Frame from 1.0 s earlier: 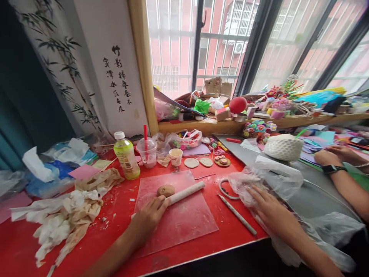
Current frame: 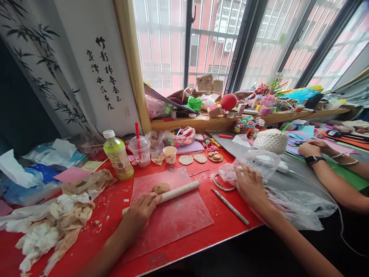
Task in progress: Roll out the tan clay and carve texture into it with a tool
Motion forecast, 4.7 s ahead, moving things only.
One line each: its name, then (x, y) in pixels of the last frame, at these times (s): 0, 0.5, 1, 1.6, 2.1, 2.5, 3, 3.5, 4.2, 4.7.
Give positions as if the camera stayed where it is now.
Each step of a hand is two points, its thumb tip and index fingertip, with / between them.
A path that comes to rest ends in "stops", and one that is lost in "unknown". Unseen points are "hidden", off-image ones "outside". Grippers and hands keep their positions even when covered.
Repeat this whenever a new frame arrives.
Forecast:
white rolling pin: (164, 197) (162, 199) (168, 182) (188, 165) (168, 150) (174, 151) (187, 147) (168, 168) (168, 201) (169, 197)
tan clay lump: (161, 189) (161, 189) (161, 189) (163, 196) (165, 201) stops
large translucent plastic bag: (274, 189) (253, 182) stops
left hand: (148, 206)/(162, 196) (155, 193)/(158, 184) (141, 177)/(144, 170) (168, 200)/(159, 196) (155, 193)/(161, 184) (161, 197)/(162, 197) (159, 199)/(162, 198) (138, 187)/(145, 179) (144, 199)/(144, 190) (148, 197)/(145, 185)
right hand: (235, 179)/(232, 167) (178, 200)/(174, 190) (185, 187)/(185, 182) (195, 172)/(198, 175) (158, 166)/(167, 176) (166, 168)/(174, 175) (170, 166)/(178, 173) (172, 179)/(177, 181) (173, 202)/(169, 183) (172, 200)/(171, 180)

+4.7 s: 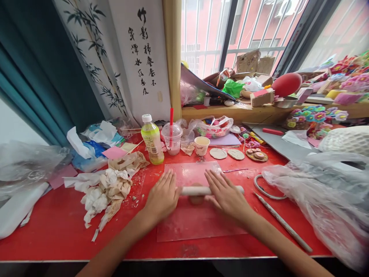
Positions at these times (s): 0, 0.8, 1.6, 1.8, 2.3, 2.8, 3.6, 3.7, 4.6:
white rolling pin: (202, 191) (201, 190) (205, 188) (208, 191) (209, 190) (207, 189) (202, 182) (203, 183) (208, 183)
left hand: (180, 186)/(176, 173) (179, 192)/(179, 176) (184, 180)/(181, 168) (185, 188)/(183, 173) (186, 184)/(184, 172) (187, 188)/(184, 174) (189, 175)/(183, 164) (189, 179)/(184, 166) (195, 176)/(190, 165)
right hand: (206, 194)/(205, 173) (210, 198)/(208, 176) (217, 188)/(213, 172) (218, 197)/(216, 176) (218, 197)/(218, 175) (217, 199)/(216, 176) (211, 183)/(212, 169) unknown

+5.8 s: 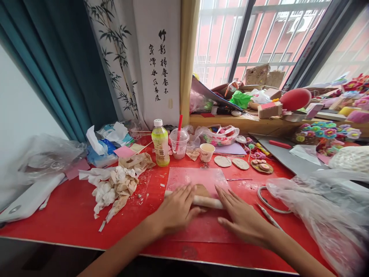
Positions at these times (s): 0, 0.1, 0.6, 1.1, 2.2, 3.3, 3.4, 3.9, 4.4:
white rolling pin: (206, 202) (208, 193) (205, 188) (207, 188) (209, 194) (209, 198) (212, 209) (212, 211) (210, 208)
left hand: (200, 205)/(197, 185) (199, 187)/(194, 174) (196, 179)/(191, 170) (196, 180)/(191, 169) (202, 189)/(199, 180) (205, 192)/(201, 178) (211, 210)/(210, 189) (210, 216)/(209, 191) (200, 205)/(203, 189)
right hand: (215, 213)/(213, 183) (211, 193)/(211, 174) (207, 184)/(207, 166) (206, 183)/(207, 169) (205, 192)/(202, 176) (209, 193)/(207, 178) (212, 207)/(208, 187) (211, 217)/(208, 187) (206, 215)/(205, 186)

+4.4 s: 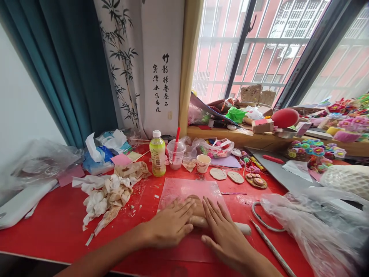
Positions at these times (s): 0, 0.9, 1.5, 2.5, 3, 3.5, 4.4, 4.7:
white rolling pin: (204, 222) (203, 229) (205, 238) (247, 205) (244, 211) stops
tan clay lump: (195, 208) (195, 208) (195, 208) (194, 218) stops
left hand: (194, 219)/(198, 202) (196, 230)/(200, 207) (198, 275)/(202, 232) (192, 204)/(201, 199) (191, 204)/(201, 197) (193, 194)/(195, 197) (196, 197)/(195, 199) (194, 197)/(194, 192)
right hand: (199, 231)/(199, 199) (200, 242)/(199, 203) (211, 273)/(206, 231) (251, 211)/(251, 204) (211, 201)/(207, 190) (198, 200)/(193, 197) (206, 191)/(204, 191) (214, 190)/(212, 187)

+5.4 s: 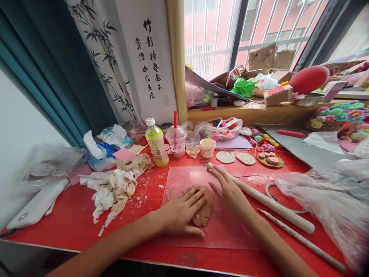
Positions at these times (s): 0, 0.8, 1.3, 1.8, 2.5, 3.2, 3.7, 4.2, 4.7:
tan clay lump: (201, 206) (202, 206) (203, 205) (198, 196) (196, 193) (198, 192) (199, 189) stops
left hand: (206, 235)/(209, 196) (206, 228)/(208, 199) (203, 211)/(205, 201) (201, 206)/(204, 188) (202, 206)/(203, 184) (197, 214)/(201, 181) (197, 196)/(199, 183) (198, 202)/(199, 177) (197, 198)/(200, 176)
right hand: (211, 182)/(209, 169) (209, 189)/(204, 178) (201, 215)/(194, 186) (202, 198)/(198, 176) (201, 192)/(196, 177) (205, 190)/(202, 175) (204, 190)/(201, 175) (203, 197)/(199, 173) (202, 194)/(200, 174)

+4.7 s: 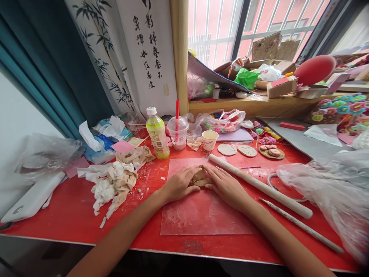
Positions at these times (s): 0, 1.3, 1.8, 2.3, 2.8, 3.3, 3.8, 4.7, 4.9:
left hand: (200, 189)/(203, 168) (186, 168)/(191, 161) (187, 168)/(192, 163) (200, 188)/(202, 179) (190, 169)/(192, 164) (200, 192)/(203, 176) (200, 188)/(203, 178) (200, 189)/(206, 175) (202, 189)/(208, 178)
right hand: (206, 185)/(203, 165) (199, 174)/(197, 176) (196, 171)/(193, 172) (209, 184)/(205, 180) (203, 170)/(197, 164) (202, 193)/(202, 166) (202, 181)/(198, 169) (209, 175)/(202, 163) (241, 175)/(230, 165)

